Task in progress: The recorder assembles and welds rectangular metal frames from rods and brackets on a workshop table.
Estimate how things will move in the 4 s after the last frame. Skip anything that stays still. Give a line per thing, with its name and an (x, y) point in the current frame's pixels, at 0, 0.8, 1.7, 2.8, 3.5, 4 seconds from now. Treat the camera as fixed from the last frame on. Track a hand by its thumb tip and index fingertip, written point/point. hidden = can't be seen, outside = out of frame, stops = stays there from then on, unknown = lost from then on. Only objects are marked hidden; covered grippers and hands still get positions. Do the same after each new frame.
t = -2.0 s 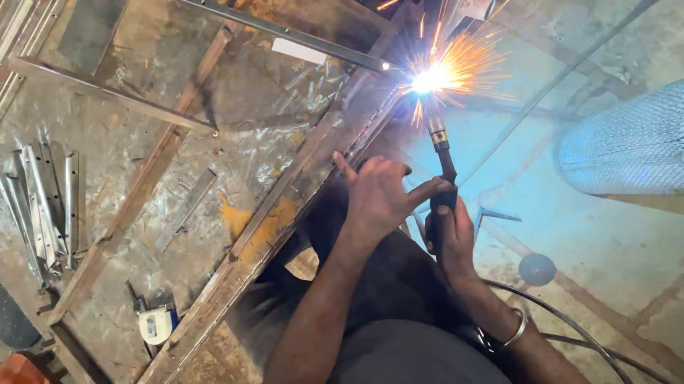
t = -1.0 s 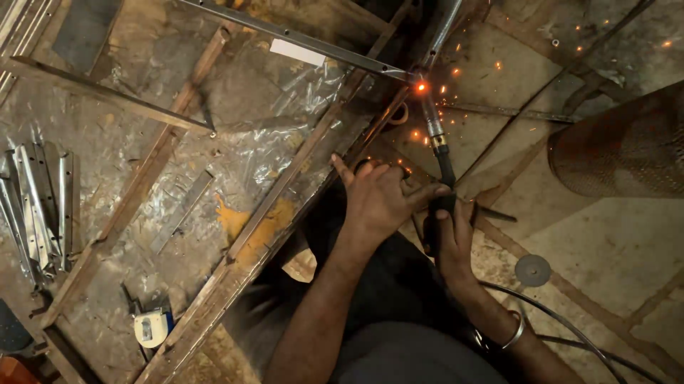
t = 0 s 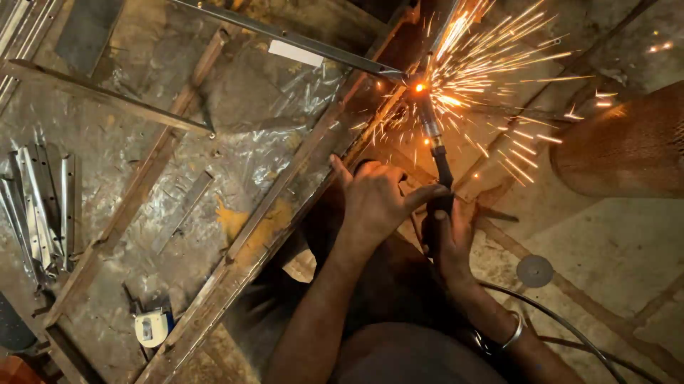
left hand: (441, 196)/(395, 192) (442, 197)/(402, 190) (443, 193)/(406, 189) (438, 193)/(395, 193) (434, 195)/(389, 199) (357, 108)/(344, 80)
right hand: (440, 209)/(431, 196) (439, 210)/(430, 200) (437, 210)/(429, 197) (439, 211)/(425, 197) (437, 211)/(427, 204) (454, 177)/(443, 186)

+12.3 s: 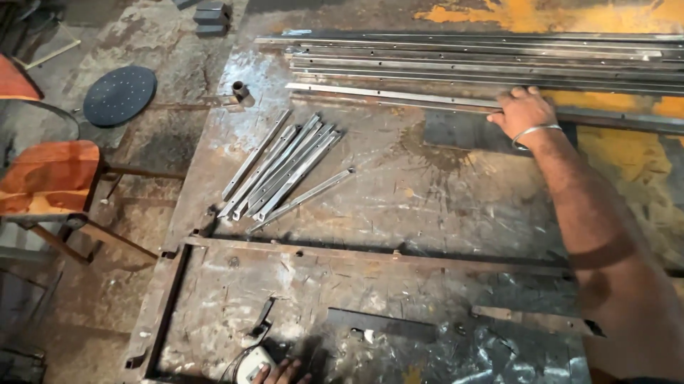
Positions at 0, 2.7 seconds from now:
long drilled metal rod: (486, 106) outside
long drilled metal rod: (486, 111) outside
left hand: (300, 382)/(306, 370) outside
right hand: (486, 119)/(500, 99) outside

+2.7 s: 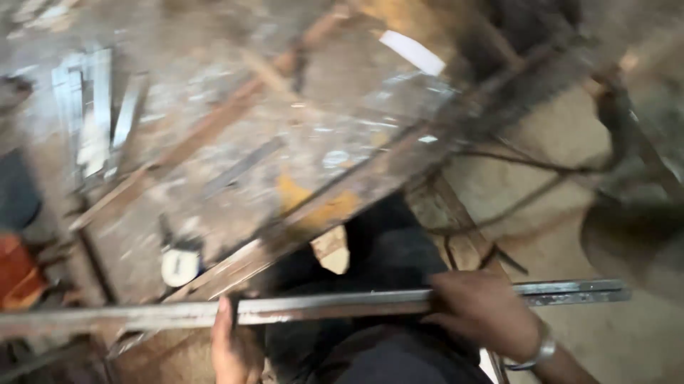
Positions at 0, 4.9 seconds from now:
long drilled metal rod: (326, 302) (289, 95)
long drilled metal rod: (326, 313) (260, 179)
left hand: (220, 307)/(240, 297) (164, 200)/(157, 199)
right hand: (430, 321)/(430, 282) outside/(418, 0)

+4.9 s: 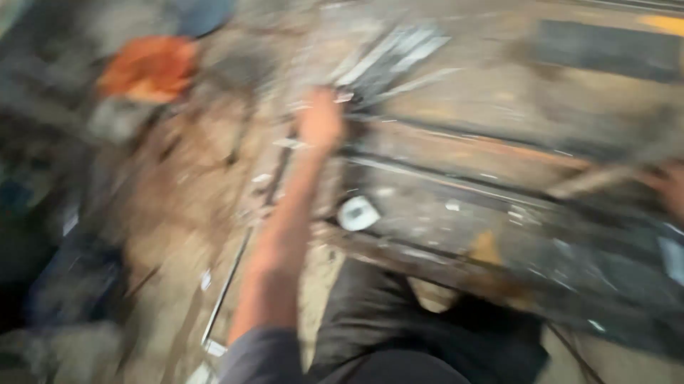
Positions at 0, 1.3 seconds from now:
long drilled metal rod: (492, 142) (448, 156)
left hand: (331, 113)/(325, 106) (258, 131)/(243, 135)
right hand: (645, 184)/(632, 175) outside

